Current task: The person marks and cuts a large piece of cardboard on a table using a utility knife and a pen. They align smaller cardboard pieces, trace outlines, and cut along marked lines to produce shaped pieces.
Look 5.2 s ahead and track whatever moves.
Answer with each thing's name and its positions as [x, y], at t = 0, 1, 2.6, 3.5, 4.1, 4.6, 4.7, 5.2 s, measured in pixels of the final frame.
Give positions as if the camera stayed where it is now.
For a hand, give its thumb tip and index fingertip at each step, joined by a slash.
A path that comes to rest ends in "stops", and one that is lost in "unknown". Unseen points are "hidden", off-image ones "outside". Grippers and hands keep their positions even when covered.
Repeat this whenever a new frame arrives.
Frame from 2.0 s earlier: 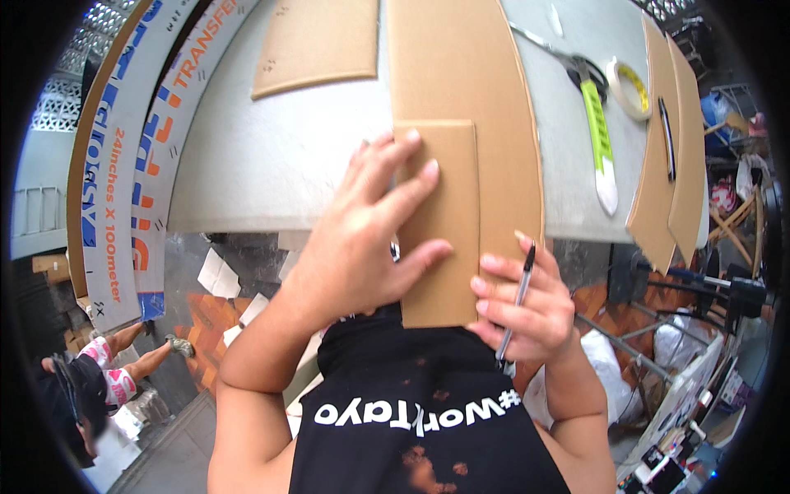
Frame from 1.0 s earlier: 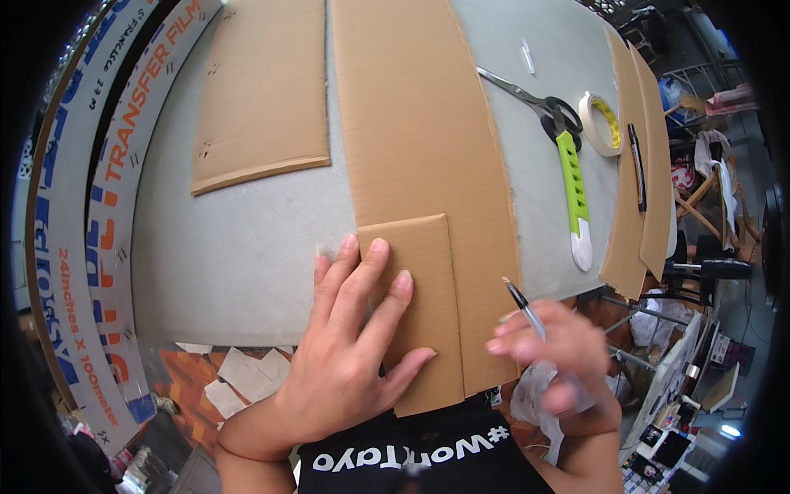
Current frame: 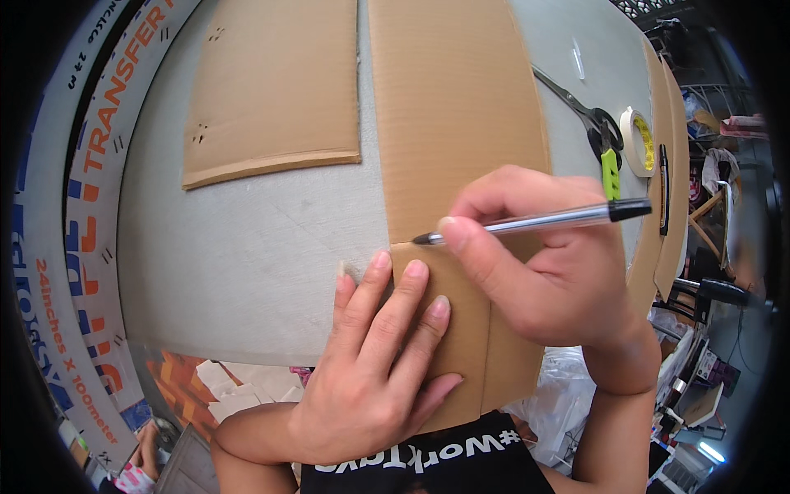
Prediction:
small rectangular cardboard template: [442, 333] [434, 327] [427, 152] [441, 184] [440, 187] stops
clear ballpoint pen with black ends: [533, 222] [590, 228] [524, 315] [517, 269] stops
long wide cardboard strip: [457, 142] [457, 142] [490, 233] stops
left hand: [443, 385]/[443, 310] [436, 381]/[441, 306] [420, 153]/[398, 76] [421, 170]/[401, 90] [428, 173]/[407, 94] [426, 173]/[406, 93] [424, 174]/[402, 91] [419, 172]/[398, 93]
right hand: [457, 228]/[464, 232] [532, 225]/[534, 229] [506, 318]/[509, 300] [504, 263]/[490, 260] [501, 265]/[493, 259] [502, 262]/[493, 257] stops

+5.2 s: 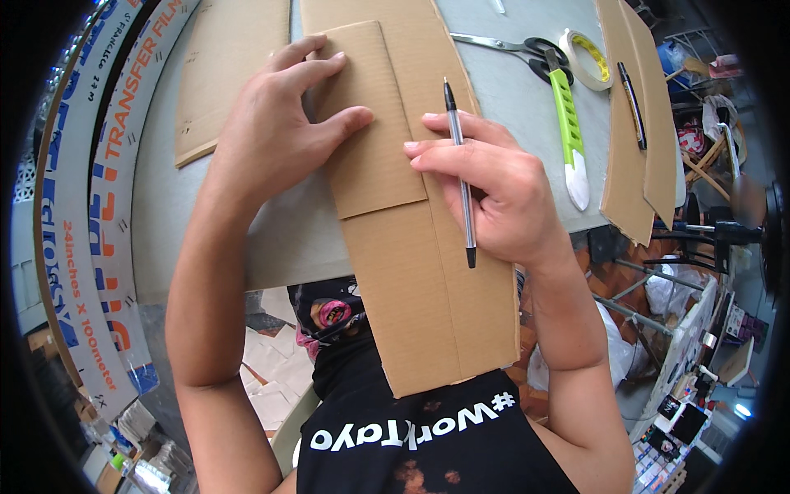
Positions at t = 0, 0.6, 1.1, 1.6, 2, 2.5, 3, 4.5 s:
clear ballpoint pen with black ends: [460, 172] [472, 170] [468, 170] [455, 173] [457, 172] [494, 25] [437, 10] [500, 227]
left hand: [357, 112]/[333, 58] [368, 112]/[337, 57] [366, 108]/[337, 57] [353, 115]/[331, 60] [360, 119]/[336, 63] [374, 123]/[349, 68] [368, 121]/[343, 69] [364, 112]/[335, 60]
right hand: [446, 173]/[423, 161] [447, 168]/[427, 158] [446, 170]/[425, 158] [442, 174]/[419, 157] [442, 175]/[420, 158] [449, 13]/[441, 17] [405, 11]/[409, 22] [468, 223]/[464, 208]

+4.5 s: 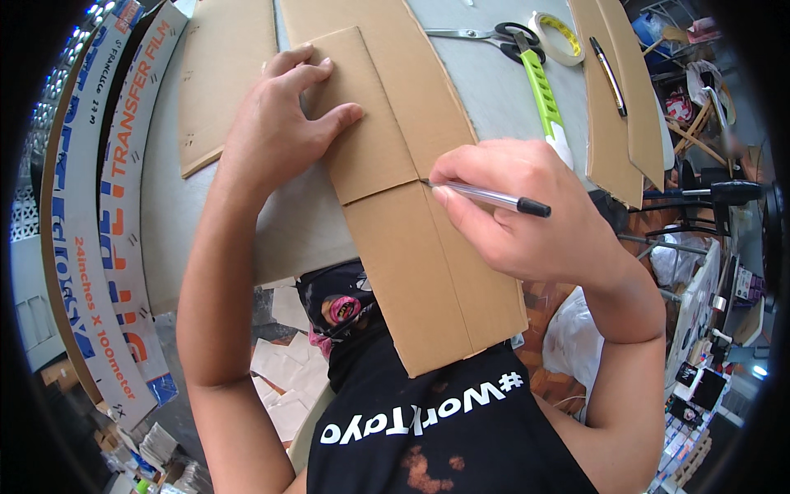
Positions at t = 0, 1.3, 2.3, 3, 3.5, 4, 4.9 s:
small rectangular cardboard template: [360, 114] [363, 112] [316, 114] [337, 21] [335, 30] stops
clear ballpoint pen with black ends: [486, 196] outside [422, 123] [441, 152] [394, 42] [390, 45] [380, 27]
long wide cardboard strip: [413, 136] [413, 136] [384, 133] [401, 163] stops
left hand: [351, 110]/[320, 66] [358, 119]/[327, 76] [316, 120]/[292, 77] [331, 25]/[303, 8] [333, 53]/[304, 31] [329, 45]/[300, 24] [327, 45]/[297, 24]
right hand: [456, 196]/[452, 183] [317, 8]/[334, 19] [411, 125]/[404, 101] [438, 154]/[427, 134] [399, 45]/[370, 38] [393, 42]/[366, 40] [360, 38]/[359, 26]

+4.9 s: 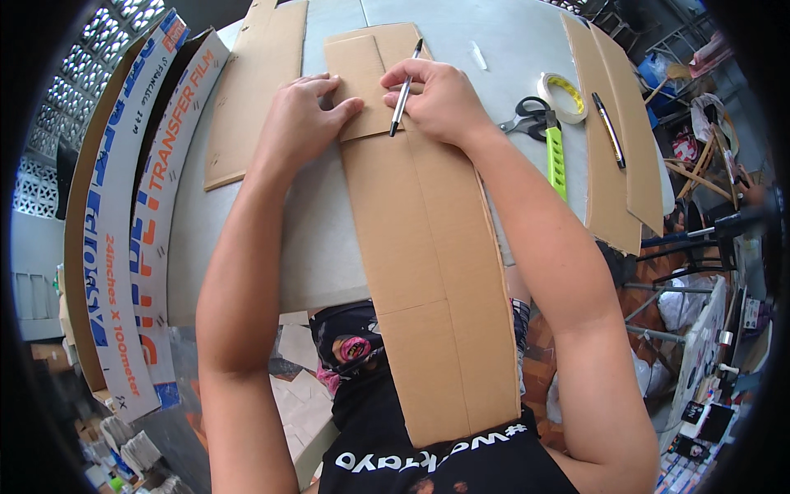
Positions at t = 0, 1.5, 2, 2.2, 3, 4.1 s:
clear ballpoint pen with black ends: [406, 88] [410, 89] [411, 88] [427, 18] [404, 23] [434, 101]
left hand: [359, 101]/[333, 77] [359, 103]/[335, 80] [360, 105]/[338, 83] [356, 106]/[335, 84] [355, 106]/[351, 75] [357, 105]/[351, 74]
right hand: [389, 97]/[388, 85] [394, 95]/[391, 84] [392, 96]/[393, 85] [405, 22]/[399, 32] [393, 35]/[394, 40] [424, 113]/[425, 117]

